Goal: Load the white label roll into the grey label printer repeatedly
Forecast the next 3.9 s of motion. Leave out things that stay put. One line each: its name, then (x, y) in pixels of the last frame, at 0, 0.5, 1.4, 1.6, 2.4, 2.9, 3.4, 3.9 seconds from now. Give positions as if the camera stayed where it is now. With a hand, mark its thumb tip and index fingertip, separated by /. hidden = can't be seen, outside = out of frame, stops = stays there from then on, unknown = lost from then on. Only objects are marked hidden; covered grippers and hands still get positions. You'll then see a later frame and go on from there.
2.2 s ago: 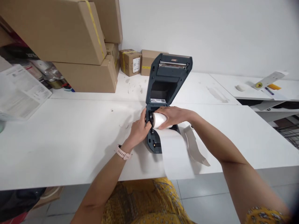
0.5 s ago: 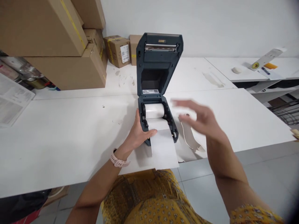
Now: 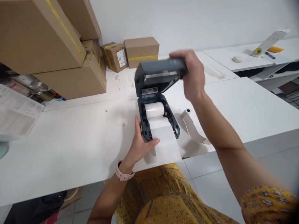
grey label printer: (156, 105) (158, 115) stops
left hand: (158, 137)/(134, 115) (153, 123)/(137, 111) (154, 148)/(151, 147) (168, 151)/(166, 158) (132, 117)/(138, 124) (139, 117)/(140, 120) (142, 118)/(141, 112) (141, 117)/(136, 113)
right hand: (186, 53)/(166, 58) (176, 122)/(175, 106) (173, 125)/(166, 111) (174, 124)/(165, 113) (165, 127)/(163, 126) (164, 128)/(163, 125) (169, 133)/(176, 112) (168, 134)/(176, 112)

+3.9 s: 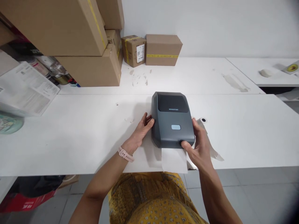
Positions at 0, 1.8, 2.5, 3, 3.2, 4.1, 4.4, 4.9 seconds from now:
grey label printer: (172, 119) (172, 102) stops
large white label roll: (169, 113) (169, 113) (167, 113) (191, 108) (201, 106) (193, 107) stops
small white paper roll: (202, 123) (202, 123) (202, 123) (202, 123) (206, 121) (225, 113) (172, 115) (169, 120)
left hand: (154, 117)/(147, 111) (159, 121)/(149, 110) (155, 121)/(157, 121) (154, 120)/(157, 121) (154, 120)/(157, 121) (157, 122)/(159, 123) stops
right hand: (180, 141)/(193, 119) (220, 1)/(189, 20) (164, 121)/(160, 106) unknown

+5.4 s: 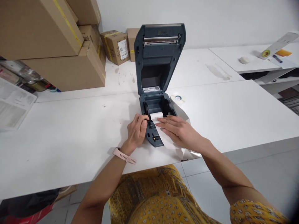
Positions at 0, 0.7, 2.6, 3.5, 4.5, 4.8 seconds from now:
grey label printer: (156, 98) (157, 98) (158, 100) (161, 115) stops
left hand: (144, 120)/(148, 120) (145, 120)/(150, 119) (165, 155)/(169, 148) (154, 130)/(141, 109) (171, 144)/(171, 161) (171, 147)/(171, 162)
right hand: (163, 130)/(155, 126) (159, 140)/(154, 130) outside/(178, 1) (178, 127)/(183, 109) (181, 131)/(179, 116) (181, 130)/(179, 117)

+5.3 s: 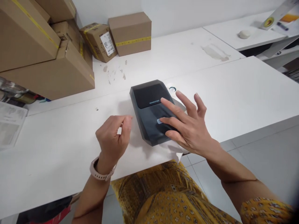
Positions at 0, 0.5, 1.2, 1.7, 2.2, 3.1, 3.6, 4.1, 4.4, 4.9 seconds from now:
grey label printer: (154, 112) (157, 111) (147, 100) (151, 97) (158, 106) (150, 97) stops
small white paper roll: (153, 113) (153, 113) (153, 113) (153, 113) (153, 113) (138, 78) (215, 103) (186, 107) stops
left hand: (126, 118)/(132, 120) (132, 119)/(131, 109) (143, 125)/(144, 115) (142, 125)/(146, 116) (141, 124)/(146, 115) (138, 120)/(142, 119) stops
right hand: (162, 132)/(161, 123) (194, 124)/(183, 102) (161, 9)/outside (154, 103)/(147, 104) (151, 116)/(150, 117) (143, 85)/(134, 80) (224, 103)/(219, 97) (192, 109)/(186, 98) (175, 100)/(168, 85) unknown

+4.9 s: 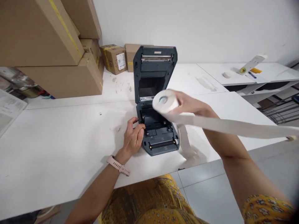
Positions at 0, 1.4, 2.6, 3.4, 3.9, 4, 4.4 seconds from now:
grey label printer: (156, 109) (154, 107) (163, 111) (158, 123) stops
left hand: (141, 129)/(145, 127) (142, 129)/(145, 127) (159, 161)/(163, 153) (153, 141)/(136, 125) (153, 156)/(142, 146) (158, 162)/(154, 163) unknown

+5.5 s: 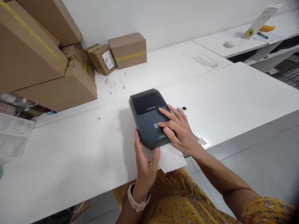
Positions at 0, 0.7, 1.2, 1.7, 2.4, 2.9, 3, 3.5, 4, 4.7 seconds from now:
grey label printer: (151, 118) (154, 118) (148, 107) (147, 103) stops
large white label roll: (149, 112) (149, 112) (149, 112) (149, 112) (155, 103) (167, 94) (166, 96) stops
small white paper roll: (184, 110) (184, 110) (184, 110) (184, 110) (184, 110) (180, 111) (179, 111) (175, 113) (182, 107) (147, 120)
left hand: (156, 147)/(136, 131) (149, 145)/(134, 131) (128, 114)/(125, 109) (140, 119)/(134, 114) (138, 121)/(137, 113) stops
right hand: (163, 128)/(156, 128) (181, 124)/(171, 109) (173, 53)/(154, 51) (151, 70)/(147, 55) (160, 113)/(141, 93) (166, 98)/(160, 83) (164, 102)/(159, 86) (179, 117)/(173, 111) (191, 107)/(172, 105) (149, 121)/(145, 118)

